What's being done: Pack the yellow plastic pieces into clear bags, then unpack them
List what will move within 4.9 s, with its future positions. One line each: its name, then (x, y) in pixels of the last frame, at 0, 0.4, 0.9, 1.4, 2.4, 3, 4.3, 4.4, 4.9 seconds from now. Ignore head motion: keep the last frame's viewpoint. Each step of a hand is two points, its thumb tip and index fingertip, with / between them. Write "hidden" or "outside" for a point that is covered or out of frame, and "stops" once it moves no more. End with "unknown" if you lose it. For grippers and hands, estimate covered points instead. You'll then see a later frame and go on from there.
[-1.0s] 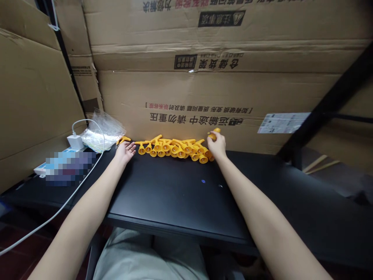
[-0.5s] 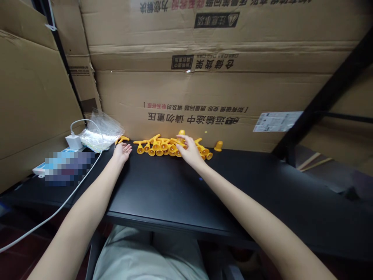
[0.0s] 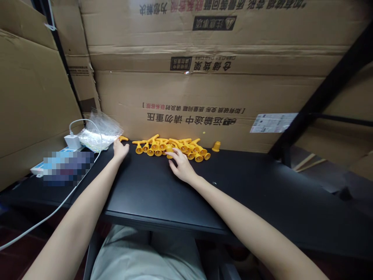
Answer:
yellow T-handle screw piece: (123, 139) (123, 139) (126, 140) (127, 145) (146, 129) (144, 149) (147, 149) (149, 149) (155, 149)
right hand: (170, 161)/(164, 154) (168, 164)/(161, 157) (168, 165)/(161, 158) (168, 165)/(160, 159) (169, 161)/(163, 154) (173, 156)/(176, 150) (173, 154)/(173, 147) (172, 155)/(172, 147) (177, 147)/(174, 149)

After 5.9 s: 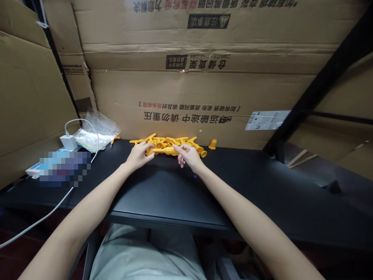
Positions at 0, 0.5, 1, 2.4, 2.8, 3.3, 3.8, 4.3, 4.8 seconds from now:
yellow bell-shaped plastic sleeve: (171, 151) (169, 149) (170, 150) (170, 151) (169, 150) (178, 143) (182, 130) (176, 144) hidden
yellow T-handle screw piece: (153, 150) (151, 149) (153, 149) (153, 150) (152, 150) (162, 140) (172, 123) (169, 137) hidden
left hand: (152, 152)/(154, 148) (150, 151)/(152, 147) (152, 152)/(154, 147) (156, 153)/(154, 149) (155, 153)/(153, 149) (153, 151)/(155, 135) (145, 145)/(147, 135) (139, 141)/(139, 133) (140, 143)/(142, 140)
right hand: (172, 145)/(178, 153) (170, 153)/(170, 144) (173, 144)/(172, 151) (172, 142)/(172, 153) (173, 144)/(169, 150) (182, 141)/(181, 143) (178, 136)/(182, 130) (174, 147)/(174, 140) (215, 132)/(213, 133)

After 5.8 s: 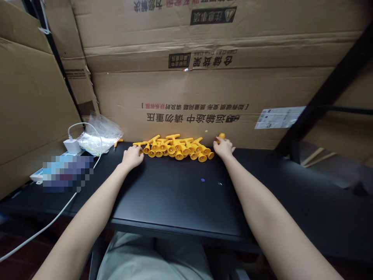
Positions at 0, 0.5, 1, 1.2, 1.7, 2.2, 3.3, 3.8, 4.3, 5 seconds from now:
yellow bell-shaped plastic sleeve: (220, 139) (204, 138) (207, 143) (207, 143) (205, 143) (207, 142) (174, 147) (174, 151) (175, 150) (177, 149)
yellow T-handle screw piece: (117, 142) (117, 142) (117, 142) (117, 142) (127, 143) (129, 148) (144, 148) (147, 152) stops
left hand: (142, 153)/(143, 152) (125, 153)/(124, 144) (135, 152)/(138, 149) (124, 151)/(120, 146) (130, 148)/(131, 149) (128, 152)/(132, 147) (147, 151)/(147, 146) (147, 155)/(148, 150) stops
right hand: (214, 142)/(216, 138) (200, 143)/(199, 135) (203, 148)/(202, 141) (203, 149)/(201, 141) (202, 148)/(198, 142) (202, 145)/(199, 140) (176, 153)/(174, 143) (178, 155)/(175, 146) (179, 154)/(175, 145) (181, 152)/(177, 143)

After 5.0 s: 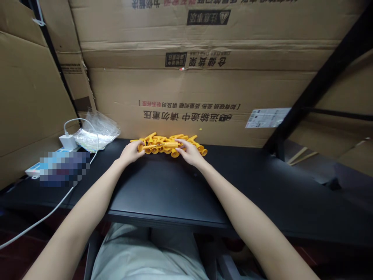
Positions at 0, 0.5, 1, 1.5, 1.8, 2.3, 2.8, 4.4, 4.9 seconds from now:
left hand: (143, 151)/(145, 146) (148, 152)/(151, 146) (150, 151)/(152, 146) (152, 151)/(150, 145) (152, 151)/(150, 145) (153, 151)/(150, 145) (153, 151)/(150, 146) (137, 140)/(138, 139) (151, 141)/(153, 148)
right hand: (176, 148)/(172, 140) (171, 146)/(168, 151) (173, 140)/(174, 156) (169, 146)/(168, 145) (169, 149)/(168, 137) (169, 148)/(167, 140) (169, 147)/(168, 143) (190, 144)/(190, 137) (205, 144)/(202, 145)

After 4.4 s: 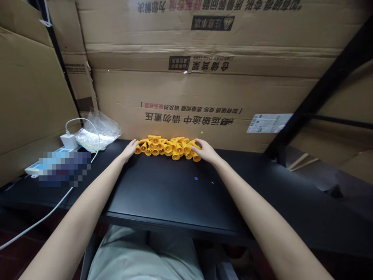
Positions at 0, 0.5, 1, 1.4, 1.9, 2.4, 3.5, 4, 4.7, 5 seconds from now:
pile of yellow plastic pieces: (169, 148) (179, 149) (192, 151) (200, 152) stops
clear bag with colorful header: hidden hidden hidden hidden (93, 143) (134, 144) (130, 147) stops
assembled yellow plastic corkscrew: hidden hidden hidden (160, 150) (160, 150) (159, 150) (153, 155) stops
left hand: (138, 141)/(139, 140) (152, 143)/(154, 150) (161, 142)/(161, 146) (118, 146)/(115, 140) (105, 142)/(108, 142) (130, 153)/(137, 154) (145, 157)/(131, 152) (143, 154)/(139, 153) (148, 161)/(141, 159) (149, 158)/(142, 159)
right hand: (191, 147)/(192, 140) (206, 147)/(203, 148) (223, 149)/(220, 149) (214, 144)/(213, 137) (159, 158)/(163, 152) (160, 155)/(163, 152) (163, 157)/(162, 151) (165, 164)/(162, 158) (164, 159)/(163, 155) (162, 159)/(162, 156)

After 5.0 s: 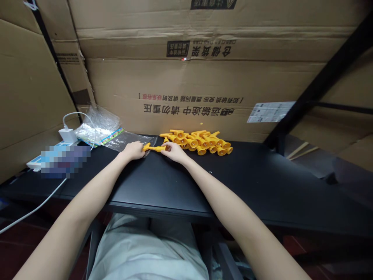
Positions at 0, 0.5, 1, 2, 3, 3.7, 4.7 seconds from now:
clear bag with colorful header: (129, 142) (136, 142) (139, 145) (159, 142) (133, 145) (133, 146) (130, 146)
assembled yellow plastic corkscrew: (155, 148) (157, 150) (146, 152) (148, 141) (126, 148) (128, 150) (125, 148)
left hand: (148, 151)/(142, 151) (154, 150)/(156, 150) (124, 143)/(119, 139) (138, 137)/(139, 135) (122, 144)/(121, 138) (130, 143)/(129, 137) (124, 141)/(124, 138)
right hand: (162, 151)/(161, 148) (154, 154)/(152, 150) (152, 158)/(152, 150) (155, 150)/(154, 142) (173, 141)/(170, 139) (162, 146)/(163, 143) (169, 141)/(167, 135)

